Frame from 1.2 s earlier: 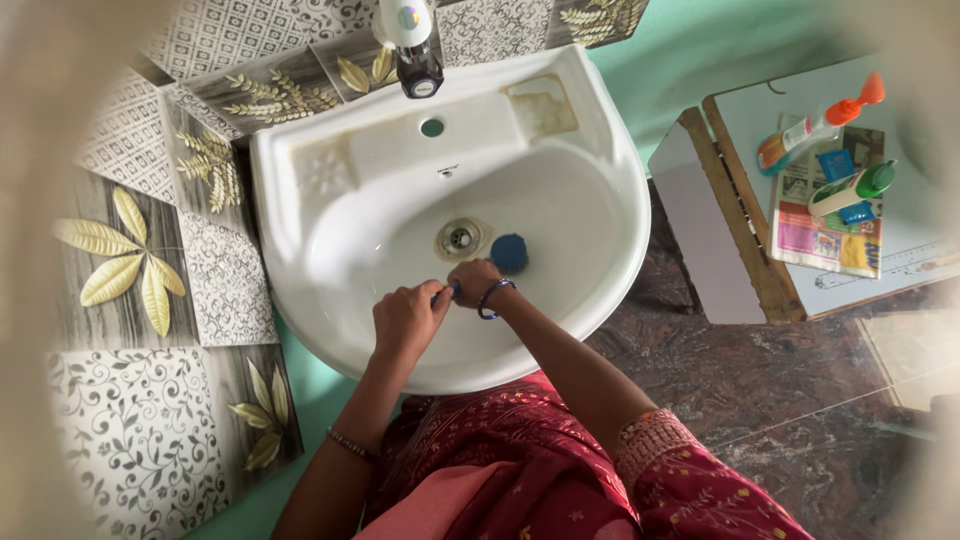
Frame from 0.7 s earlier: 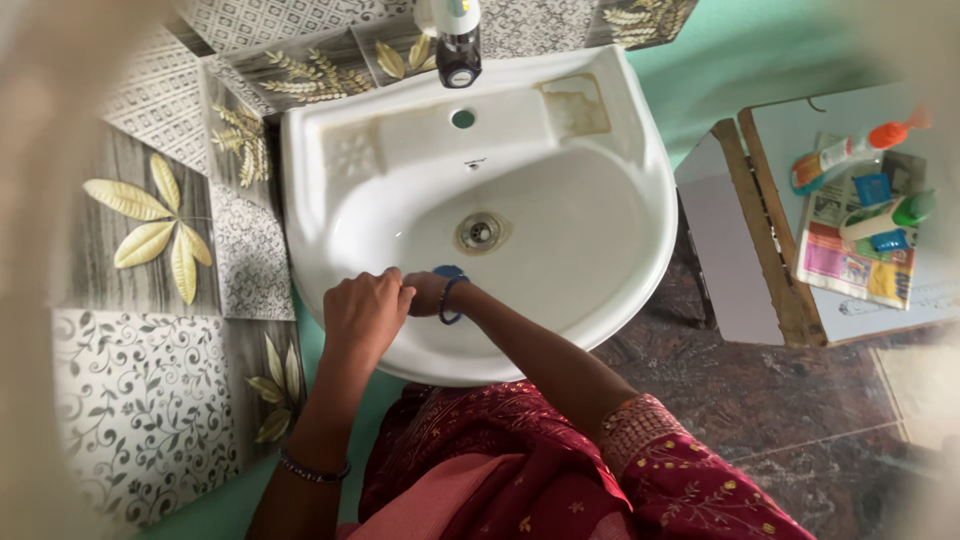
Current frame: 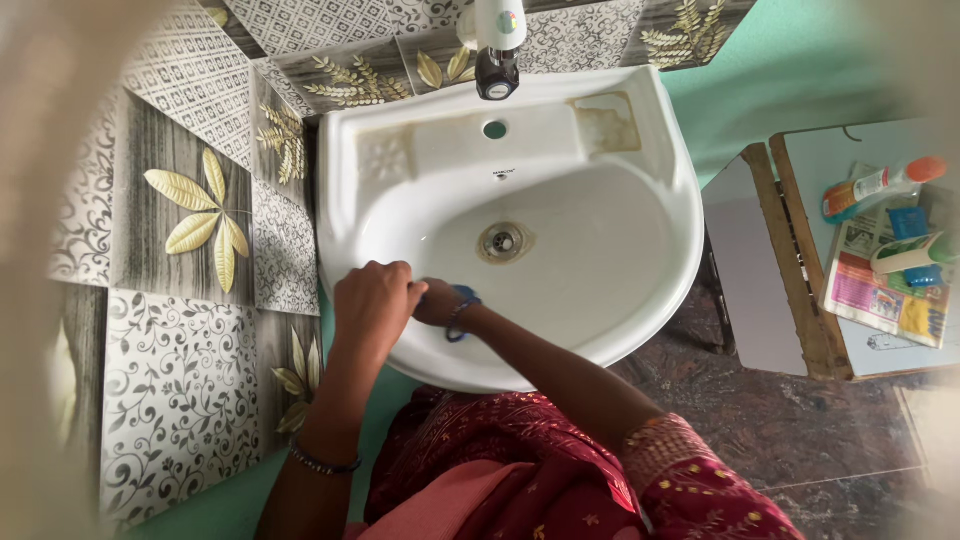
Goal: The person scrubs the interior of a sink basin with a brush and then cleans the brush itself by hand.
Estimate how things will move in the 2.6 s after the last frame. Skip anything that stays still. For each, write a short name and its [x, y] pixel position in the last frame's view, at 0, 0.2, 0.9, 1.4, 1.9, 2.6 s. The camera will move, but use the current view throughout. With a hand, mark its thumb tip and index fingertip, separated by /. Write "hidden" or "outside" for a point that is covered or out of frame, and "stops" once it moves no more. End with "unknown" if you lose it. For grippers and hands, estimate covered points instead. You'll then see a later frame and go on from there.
blue long-handled scrub brush: [465, 295] [425, 260] [573, 256] [498, 247] [415, 221] [365, 150]
left hand: [424, 285]/[401, 288] [415, 269]/[389, 273] [520, 307]/[507, 303] [477, 311]/[460, 316] [403, 281]/[390, 276] [418, 284]/[404, 280]
right hand: [409, 304]/[414, 306] [385, 283]/[394, 279] [518, 290]/[532, 280] [472, 279]/[471, 299] [460, 297]/[458, 290] [414, 202]/[418, 201]

